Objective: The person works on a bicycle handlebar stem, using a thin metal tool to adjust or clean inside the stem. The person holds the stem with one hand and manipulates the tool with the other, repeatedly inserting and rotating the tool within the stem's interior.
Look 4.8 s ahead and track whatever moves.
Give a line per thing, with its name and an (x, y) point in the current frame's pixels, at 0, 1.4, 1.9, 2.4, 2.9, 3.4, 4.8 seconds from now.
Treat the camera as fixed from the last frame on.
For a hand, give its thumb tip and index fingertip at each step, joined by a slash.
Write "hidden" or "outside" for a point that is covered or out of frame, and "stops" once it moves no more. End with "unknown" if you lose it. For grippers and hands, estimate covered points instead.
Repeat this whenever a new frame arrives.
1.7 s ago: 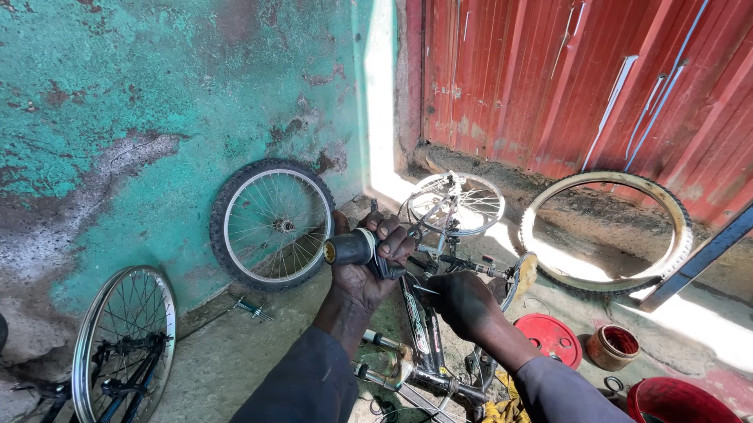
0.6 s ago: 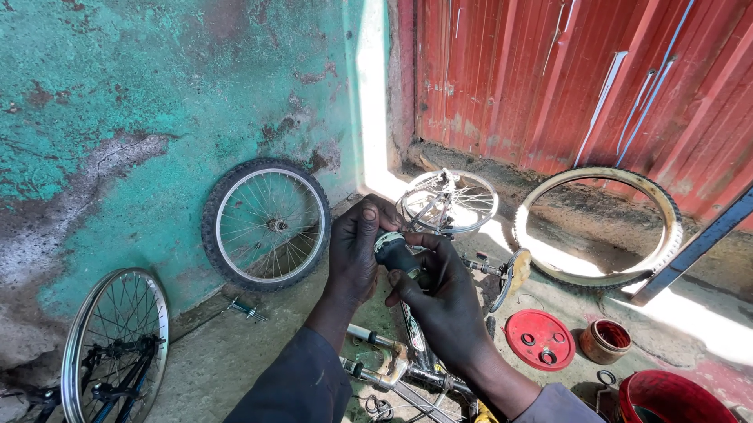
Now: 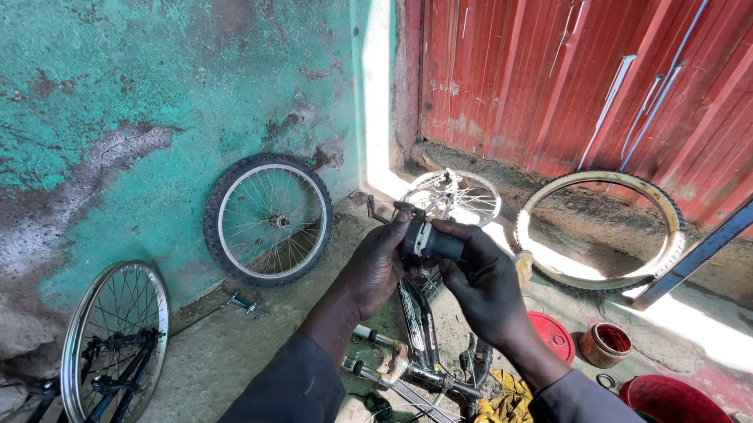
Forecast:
black cylindrical grip shifter (stem) with cable: (428, 241) (426, 260) (426, 262) (419, 271) (413, 272) (410, 294) (404, 268)
left hand: (401, 217)/(431, 220) (401, 214)/(434, 231) (408, 216)/(443, 221) (416, 225)/(451, 219) (418, 232)/(450, 223) (421, 251)/(450, 255) (358, 215)/(398, 219)
right hand: (444, 265)/(436, 226) (430, 268)/(430, 249) (426, 272)/(432, 252) (424, 265)/(426, 267) (434, 250)/(425, 268) (422, 286)/(413, 284) (429, 253)/(418, 275)

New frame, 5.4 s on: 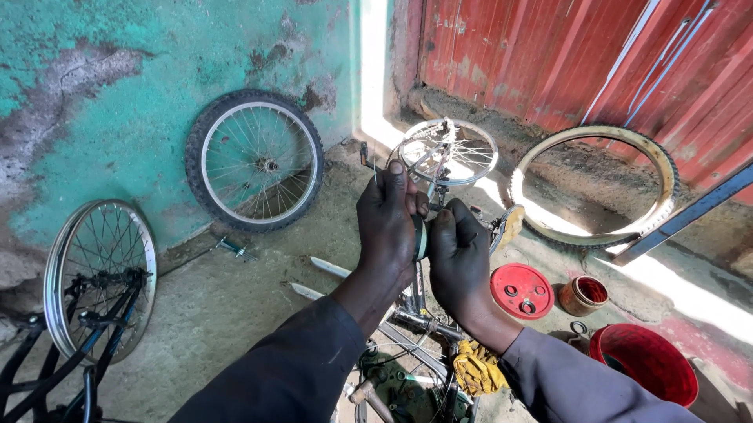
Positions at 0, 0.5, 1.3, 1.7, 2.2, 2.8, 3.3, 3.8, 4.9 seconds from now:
black cylindrical grip shifter (stem) with cable: (420, 237) (415, 240) (433, 220) (438, 222) (412, 217) (401, 230) (411, 229) (390, 270) (386, 324)
left hand: (392, 163)/(412, 187) (385, 186)/(405, 204) (415, 186)/(450, 203) (417, 189)/(447, 177) (402, 206)/(433, 183) (388, 212)/(422, 199) (421, 215)/(432, 216) (370, 256)/(390, 257) (371, 294)/(394, 300)
right hand: (447, 211)/(436, 240) (444, 224)/(431, 236) (433, 220)/(452, 203) (427, 238)/(456, 213) (432, 255)/(470, 207) (411, 282)/(432, 257) (467, 190)/(469, 200) (440, 200)/(438, 199) (446, 207)/(440, 203)

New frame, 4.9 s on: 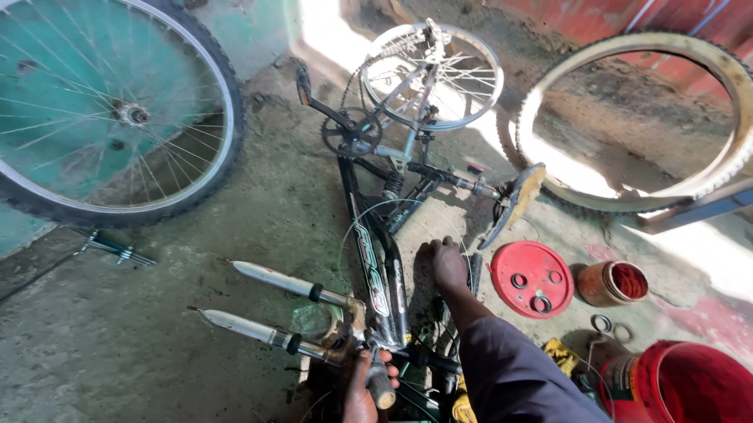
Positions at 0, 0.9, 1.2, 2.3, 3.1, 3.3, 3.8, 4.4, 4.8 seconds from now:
black cylindrical grip shifter (stem) with cable: (379, 382) (391, 304) (405, 275) (401, 294) stops
small thin dark tool piece: hidden (419, 302) (422, 282) (425, 273) (419, 276) stops
left hand: (363, 350)/(387, 355) (381, 278)/(386, 282) (404, 246)/(411, 255) (401, 271)/(407, 264) (414, 269)/(417, 272) (412, 265)/(414, 267) (415, 265)/(408, 266) (402, 259)/(415, 267) (399, 261)/(412, 262)
right hand: (438, 255)/(432, 250) (422, 306)/(426, 303) (428, 290)/(428, 284) (427, 278)/(436, 263) (418, 284)/(426, 286) (421, 284)/(421, 281) (425, 280)/(419, 277) (423, 281)/(420, 273) (425, 286)/(419, 282)

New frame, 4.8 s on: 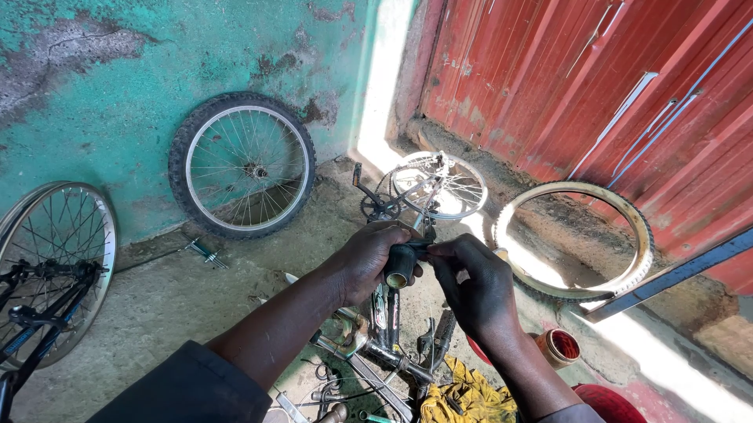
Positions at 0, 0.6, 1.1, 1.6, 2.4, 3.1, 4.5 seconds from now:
small thin dark tool piece: (425, 249) (422, 250) (429, 247) (437, 250) (427, 244) (442, 245) (430, 251)
left hand: (408, 234)/(420, 237) (415, 238)/(424, 242) (420, 247)/(423, 246) (422, 237)/(424, 246) (426, 236)/(422, 237) (413, 225)/(423, 230) (413, 235)/(425, 246)
right hand: (433, 258)/(430, 253) (428, 259)/(429, 250) (433, 257)/(436, 243) (451, 251)/(455, 250) (427, 251)/(425, 243) (448, 248)/(453, 239) (443, 249)/(438, 245)

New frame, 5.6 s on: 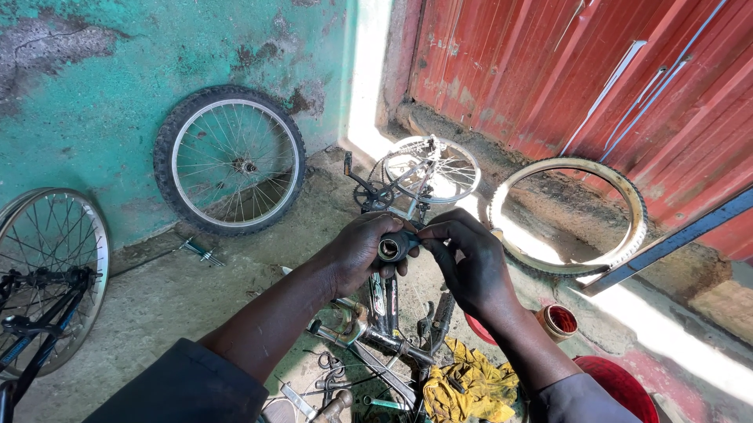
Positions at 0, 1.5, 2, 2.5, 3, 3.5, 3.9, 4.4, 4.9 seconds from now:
black cylindrical grip shifter (stem) with cable: (394, 247) (396, 249) (395, 248) (397, 248) (395, 246) (396, 256) (397, 257) (402, 255) (411, 254)
left hand: (400, 226)/(414, 231) (402, 227)/(415, 234) (401, 226)/(415, 232) (402, 227)/(416, 234) (400, 227)/(414, 231) (408, 233)/(417, 229) (412, 238)/(418, 230) (412, 231)/(415, 225) (416, 242)/(421, 228)
right hand: (424, 237)/(418, 236) (430, 243)/(426, 239) (424, 243)/(418, 239) (424, 240)/(420, 235) (425, 245)/(419, 243) (429, 244)/(419, 243) (429, 243)/(435, 234) (431, 240)/(436, 227) (434, 235)/(440, 232)

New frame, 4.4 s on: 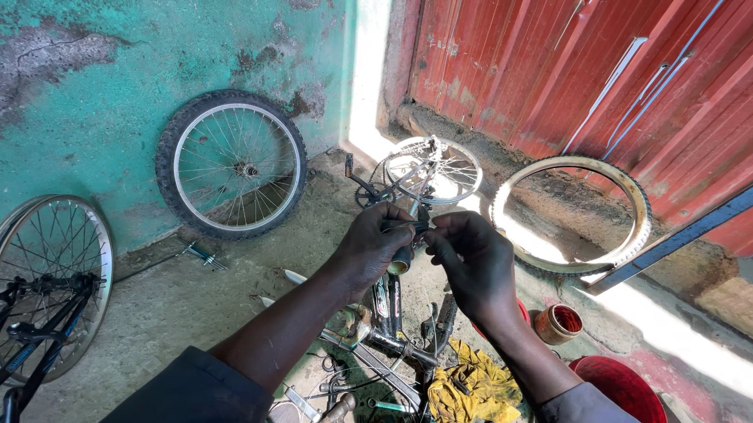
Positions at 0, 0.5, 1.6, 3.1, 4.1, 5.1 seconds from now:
black cylindrical grip shifter (stem) with cable: (401, 255) (410, 255) (414, 250) (412, 261) (416, 258) (409, 251)
small thin dark tool piece: (426, 230) (429, 235) (429, 231) (428, 232) (431, 233) (447, 231)
left hand: (411, 231)/(413, 225) (414, 242)/(419, 228) (417, 234)/(423, 221) (425, 238)/(429, 234) (421, 231)/(433, 228) (411, 229)/(432, 225)
right hand: (429, 239)/(434, 227) (432, 234)/(439, 232) (435, 234)/(436, 230) (432, 237)/(436, 229) (439, 233)/(436, 233) (460, 236)/(463, 235)

